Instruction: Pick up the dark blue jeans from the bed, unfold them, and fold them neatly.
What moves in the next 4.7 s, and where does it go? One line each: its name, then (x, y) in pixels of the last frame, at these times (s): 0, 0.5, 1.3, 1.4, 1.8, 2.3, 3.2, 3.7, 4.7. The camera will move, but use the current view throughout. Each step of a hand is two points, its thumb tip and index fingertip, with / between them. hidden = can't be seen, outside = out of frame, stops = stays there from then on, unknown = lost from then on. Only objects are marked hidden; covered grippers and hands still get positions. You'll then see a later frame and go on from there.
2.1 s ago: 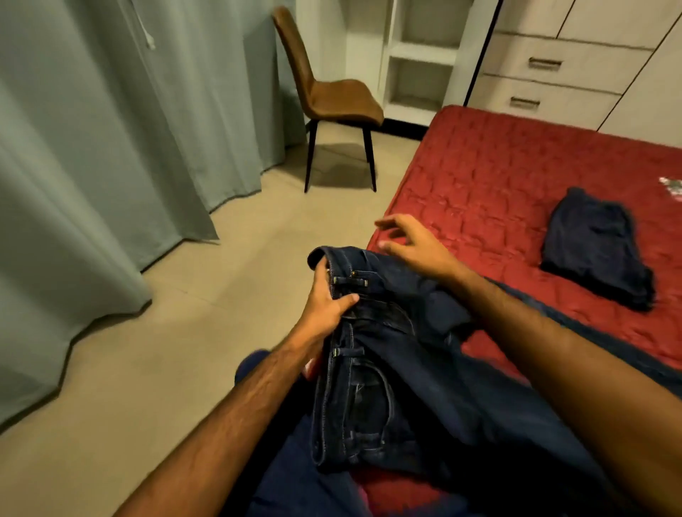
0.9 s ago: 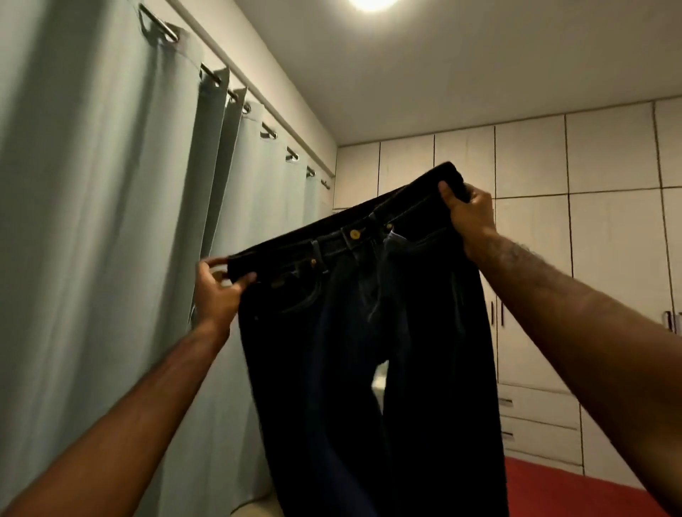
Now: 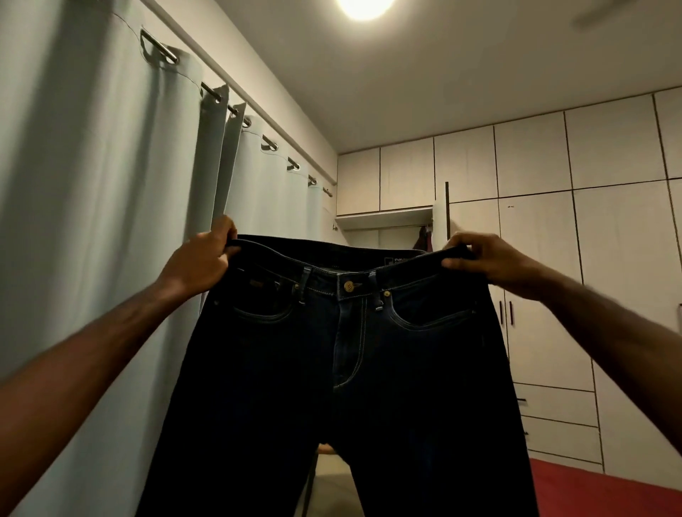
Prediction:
dark blue jeans: (341, 378) (346, 372) (386, 342) (388, 325) (411, 302) (454, 262) outside outside outside
left hand: (234, 246)/(231, 240) (243, 240)/(240, 230) (376, 138)/(370, 145) (372, 133)/(374, 138) (376, 169)/(355, 191) (424, 43)/(429, 96) (459, 464)/(455, 455) outside outside
right hand: (447, 263)/(446, 261) (473, 251)/(454, 259) (375, 161)/(379, 174) (383, 167)/(392, 163) (460, 133)/(451, 143) (571, 33)/(539, 75) (528, 445)/(528, 447) outside outside

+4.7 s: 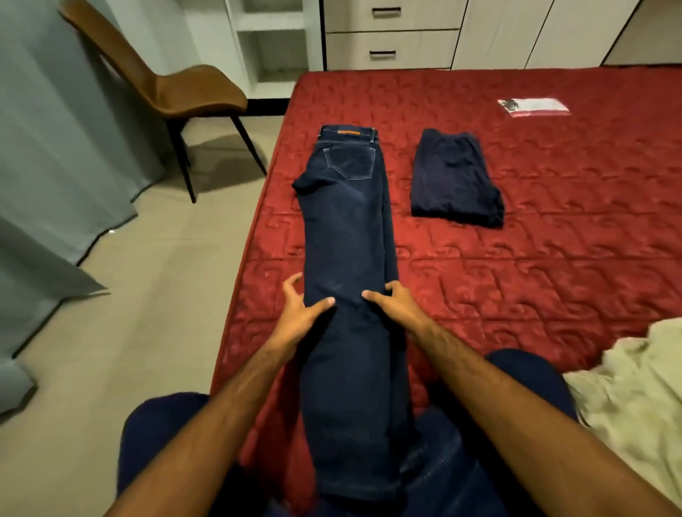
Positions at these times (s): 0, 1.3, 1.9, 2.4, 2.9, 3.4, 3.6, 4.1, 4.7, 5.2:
dark blue jeans: (350, 298) (344, 365) (342, 332) (340, 249) (340, 227) (338, 231) (336, 245) (344, 332) (331, 305) (332, 311)
left hand: (332, 302)/(307, 280) (308, 478)/(314, 433) (312, 365)/(318, 343) (306, 308)/(322, 311) (323, 287)/(321, 290) (323, 285)/(317, 292) (319, 307)/(304, 317) (278, 359)/(276, 362) (299, 319)/(278, 297) (319, 310)/(308, 277)
right hand: (361, 295)/(375, 295) outside/(359, 487) (354, 468)/(340, 440) (357, 205)/(345, 203) (352, 209)/(362, 191) (353, 305)/(327, 285) (368, 320)/(322, 313) (355, 317)/(330, 317) (340, 239)/(331, 218) (317, 290)/(335, 261)

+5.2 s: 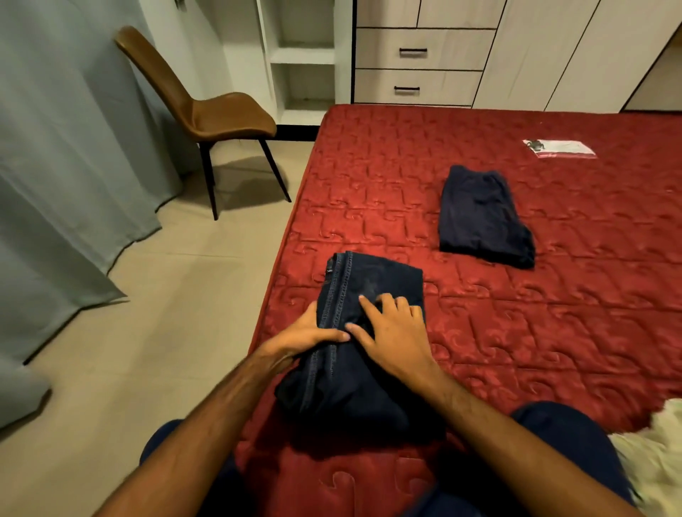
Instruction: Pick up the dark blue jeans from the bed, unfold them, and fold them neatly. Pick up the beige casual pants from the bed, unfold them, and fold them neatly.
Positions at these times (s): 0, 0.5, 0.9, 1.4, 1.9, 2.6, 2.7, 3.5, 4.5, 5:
dark blue jeans: (362, 346) (412, 332) (455, 306) (495, 181) (494, 205) stops
beige cargo pants: (653, 453) (653, 453) (653, 453) (653, 453) (653, 453) outside outside outside outside (577, 387)
left hand: (350, 345)/(338, 308) (384, 323)/(386, 301) (410, 288)/(405, 275) (473, 187)/(459, 193) (458, 256)/(440, 241) (675, 474)/(661, 437) (680, 494)/(663, 438) (532, 208)/(520, 206) (657, 372)/(678, 318) (411, 316)/(410, 268)
right hand: (349, 324)/(367, 295) (423, 293)/(416, 280) (484, 259)/(472, 253) (520, 178)/(519, 197) (518, 268)/(537, 254) outside outside (642, 419)/(662, 347) (653, 278)/(650, 286) (577, 444)/(555, 390)

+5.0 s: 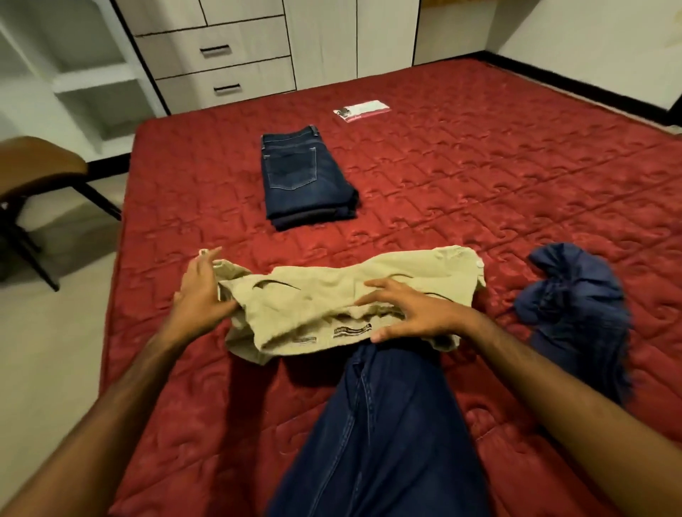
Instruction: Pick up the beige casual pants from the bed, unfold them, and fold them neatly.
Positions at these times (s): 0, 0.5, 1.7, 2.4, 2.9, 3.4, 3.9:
beige cargo pants: (341, 298) (342, 301) (332, 294) (346, 289) (353, 341) (336, 337) (96, 256)
left hand: (240, 301)/(223, 260) (346, 356)/(347, 314) (249, 285)/(277, 284) (307, 280)/(306, 263) (311, 425)/(339, 391) (254, 427)/(255, 398) outside
right hand: (372, 340)/(358, 307) (401, 329)/(384, 311) (370, 254)/(374, 251) (323, 277)/(306, 254) (240, 377)/(219, 371) (174, 277)/(164, 281) (65, 29)/(35, 2)

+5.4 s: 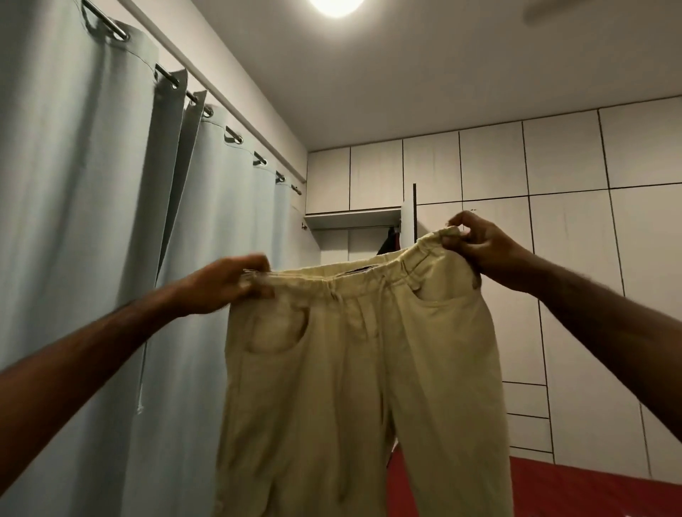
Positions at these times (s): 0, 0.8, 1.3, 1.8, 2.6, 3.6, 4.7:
beige cargo pants: (362, 384) (366, 355) (379, 330) (424, 298) (414, 402) outside outside
left hand: (275, 289)/(270, 282) (365, 181)/(362, 188) (373, 176)/(373, 205) (396, 105)/(396, 131) (378, 277)/(380, 266) (413, 510)/(411, 501) outside
right hand: (443, 240)/(445, 235) (373, 183)/(373, 200) (421, 165)/(414, 154) (483, 94)/(490, 129) (459, 269)/(455, 272) outside outside

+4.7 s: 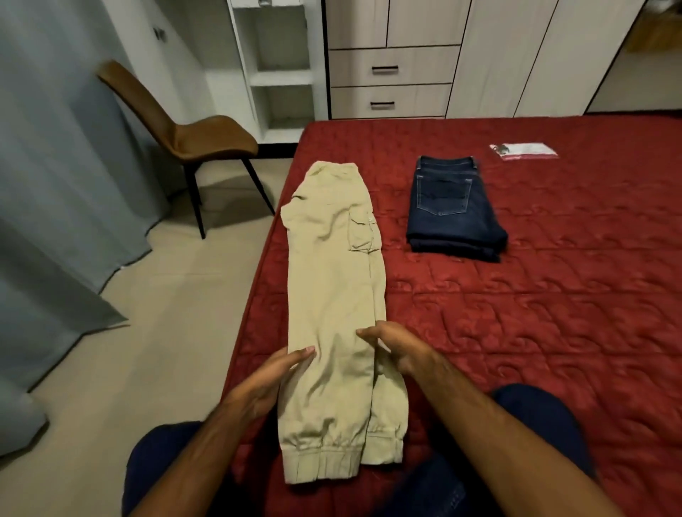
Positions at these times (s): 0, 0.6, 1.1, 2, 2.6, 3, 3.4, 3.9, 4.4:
beige cargo pants: (336, 309) (337, 310) (335, 316) (329, 295) (330, 245) (329, 242) (331, 249) (331, 320) (332, 314)
left hand: (318, 353)/(321, 352) (322, 381)/(336, 384) (320, 438)/(316, 421) (308, 415)/(319, 394) (309, 267)/(298, 250) (313, 335)/(307, 294) (304, 328)/(305, 312) (284, 401)/(296, 390) (309, 359)/(325, 335)
right hand: (355, 337)/(359, 340) (379, 376)/(367, 378) (371, 423)/(369, 417) (383, 415)/(368, 402) (348, 250)/(358, 251) (360, 318)/(368, 288) (381, 314)/(375, 308) (362, 446)/(360, 397) (343, 418)/(319, 398)

